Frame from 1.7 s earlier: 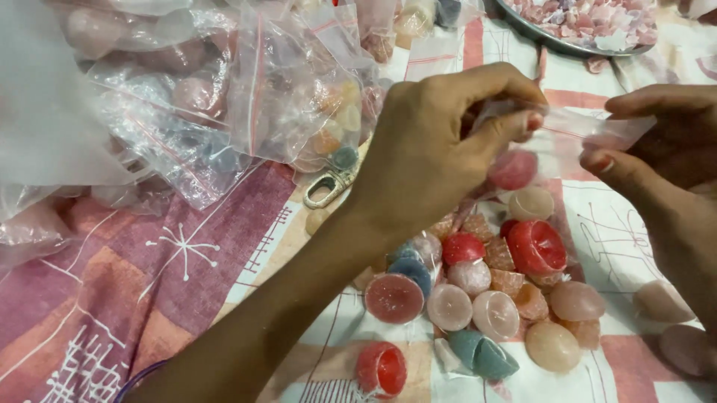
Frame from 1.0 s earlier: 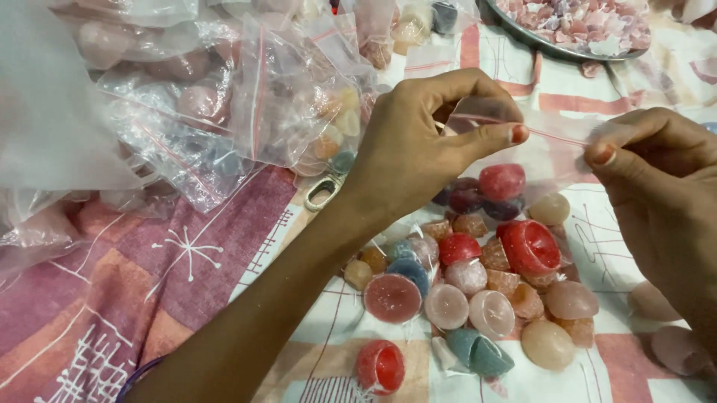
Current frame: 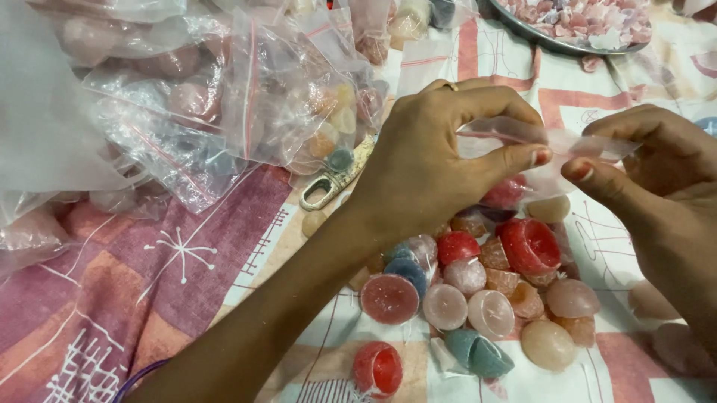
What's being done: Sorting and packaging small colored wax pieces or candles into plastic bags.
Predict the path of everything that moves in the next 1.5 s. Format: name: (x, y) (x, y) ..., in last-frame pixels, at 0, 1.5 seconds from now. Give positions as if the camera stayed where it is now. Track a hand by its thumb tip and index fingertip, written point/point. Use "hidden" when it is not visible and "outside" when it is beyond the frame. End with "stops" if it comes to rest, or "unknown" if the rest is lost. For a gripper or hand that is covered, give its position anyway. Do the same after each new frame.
zip bag with red and dark wax pieces: (527, 174) (361, 23)
left hand: (542, 159)/(533, 142) (416, 55)/outside
right hand: (572, 170)/(584, 153) (589, 150)/(571, 134)

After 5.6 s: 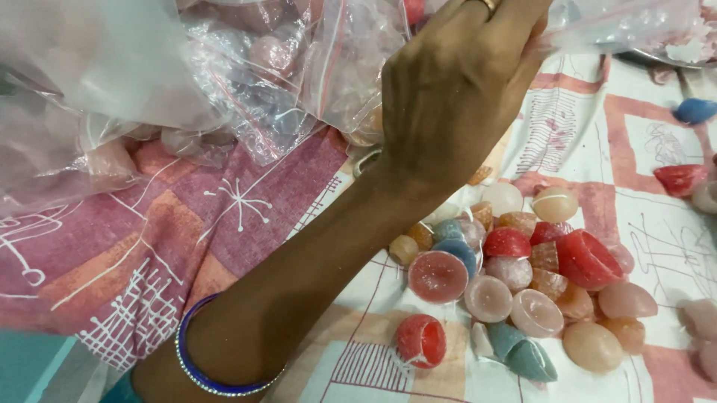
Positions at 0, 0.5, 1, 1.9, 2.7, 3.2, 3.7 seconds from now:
small clear zip bag: (611, 25) (546, 130) (544, 76) (535, 114) (554, 186) (583, 162) (580, 155)
blue wax dome: hidden hidden (662, 151) (674, 186) (663, 195) (655, 202) hidden
broken red wax shell: (680, 179) (656, 177) (577, 207) hidden hidden hidden hidden
cream wax cup: (706, 196) (661, 212) (621, 209) hidden hidden hidden hidden
left hand: (545, 38)/(532, 17) (491, 148)/(509, 124) (526, 101)/(498, 109) (573, 174)/(607, 145) (574, 170)/(587, 138) (560, 126)/(565, 127) (542, 168)/(570, 111)

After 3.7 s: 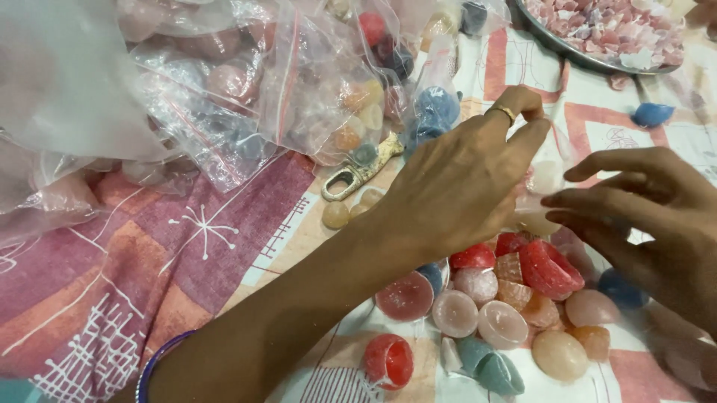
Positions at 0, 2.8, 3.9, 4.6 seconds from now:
small clear zip bag: (543, 162) (587, 142) (548, 173) (550, 181)
blue wax dome: (652, 114) (660, 108) (582, 166) hidden
dark blue wax cup: (622, 288) hidden (653, 185) (568, 155)
left hand: (510, 175)/(532, 121) (536, 145)/(579, 112) (559, 209)/(582, 107) (552, 207)/(586, 112)
right hand: (564, 227)/(550, 199) (662, 151)/(654, 122) (569, 200)/(577, 157) (588, 185)/(621, 144)

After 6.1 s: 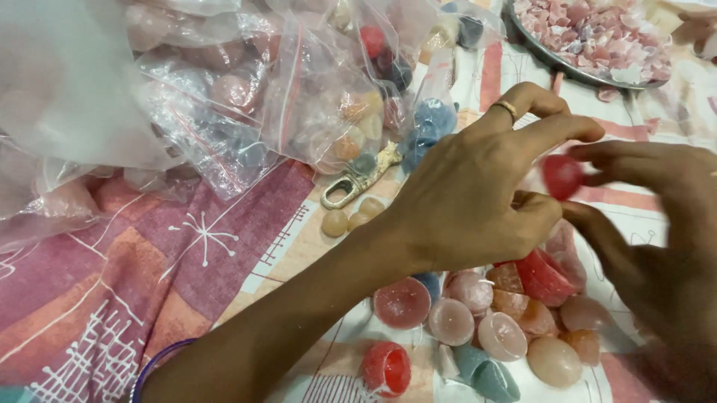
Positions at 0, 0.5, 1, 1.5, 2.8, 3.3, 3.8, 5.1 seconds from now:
small clear zip bag: (538, 185) (534, 175) (571, 175) (554, 175) (555, 197) (392, 43) (394, 60) (394, 60)
blue wax dome: hidden hidden (507, 228) (479, 214) (499, 231) (402, 64) (409, 87) (409, 87)
blue wax dome: hidden hidden (526, 218) (508, 211) hidden (397, 32) (403, 71) (403, 71)
dark blue wax cup: hidden hidden (519, 230) (505, 228) hidden (400, 49) (404, 63) (404, 63)
small red wax dome: (561, 176) (509, 177) (565, 215) (552, 214) (546, 221) (368, 13) (375, 50) (375, 50)
broken red wax shell: hidden hidden hidden hidden hidden (511, 196) (500, 206) (480, 261)
left hand: (530, 203)/(589, 126) (547, 174)/(586, 103) (571, 148)/(584, 111) (563, 149)/(560, 130) (575, 189)/(575, 178) (390, 47)/(365, 15) (491, 122)/(472, 120) (432, 275)/(433, 203)
right hand: (558, 208)/(598, 156) (548, 205)/(557, 176) (651, 169)/(639, 155) (647, 168)/(652, 176) (598, 203)/(604, 182) (654, 139)/(650, 112) (536, 215)/(510, 192) (610, 246)/(582, 206)

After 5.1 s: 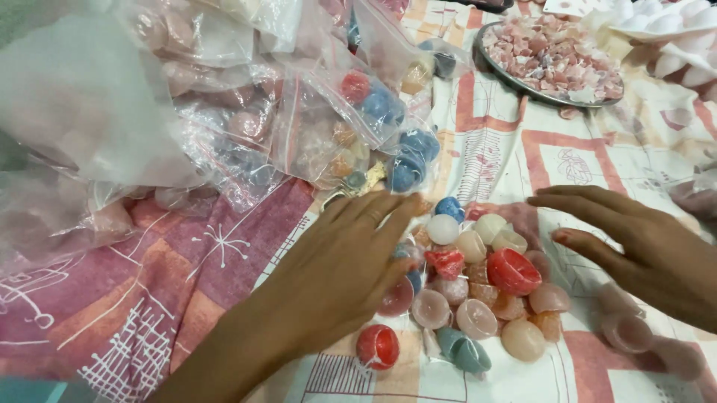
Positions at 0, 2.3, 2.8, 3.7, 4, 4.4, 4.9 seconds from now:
larger clear zip bag: hidden hidden hidden (483, 120) (489, 98) (490, 98) (523, 134)
left hand: (408, 261)/(407, 202) (439, 314)/(390, 238) (438, 320)/(392, 243) (413, 116)/(412, 104) (406, 70)/(409, 55) (514, 154)/(521, 134) (520, 214)/(502, 182)

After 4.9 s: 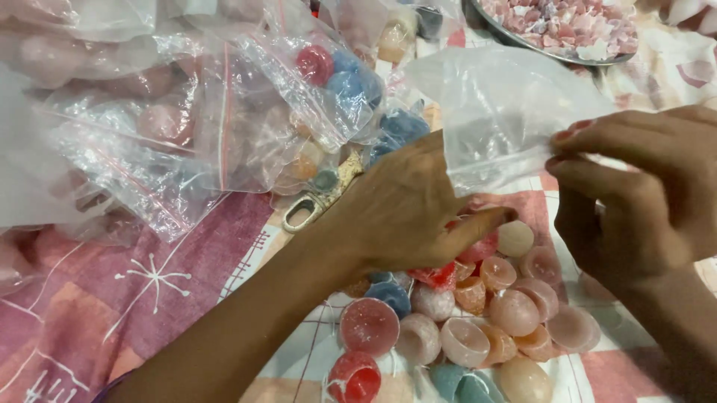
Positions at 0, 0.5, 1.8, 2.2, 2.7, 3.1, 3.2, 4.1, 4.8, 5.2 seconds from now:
larger clear zip bag: (510, 118) (501, 117) (485, 84) (474, 87) (428, 82) (471, 186) (472, 191) (458, 201) (462, 196) (472, 200)
left hand: (508, 218)/(487, 178) (495, 183)/(487, 129) (497, 130)/(461, 125) (500, 153)/(488, 141) (545, 204)/(547, 138) (490, 282)/(577, 146) (490, 283)/(575, 136) (470, 284)/(504, 162) (486, 275)/(484, 140) (487, 276)/(471, 133)
right hand: (559, 144)/(572, 152) (494, 163)/(499, 163) (492, 174)/(471, 161) (493, 192)/(479, 176) (486, 220)/(500, 213) (476, 255)/(462, 226) (476, 261)/(463, 232) (585, 199)/(552, 202) (588, 308)/(559, 251) (561, 380)/(490, 321)

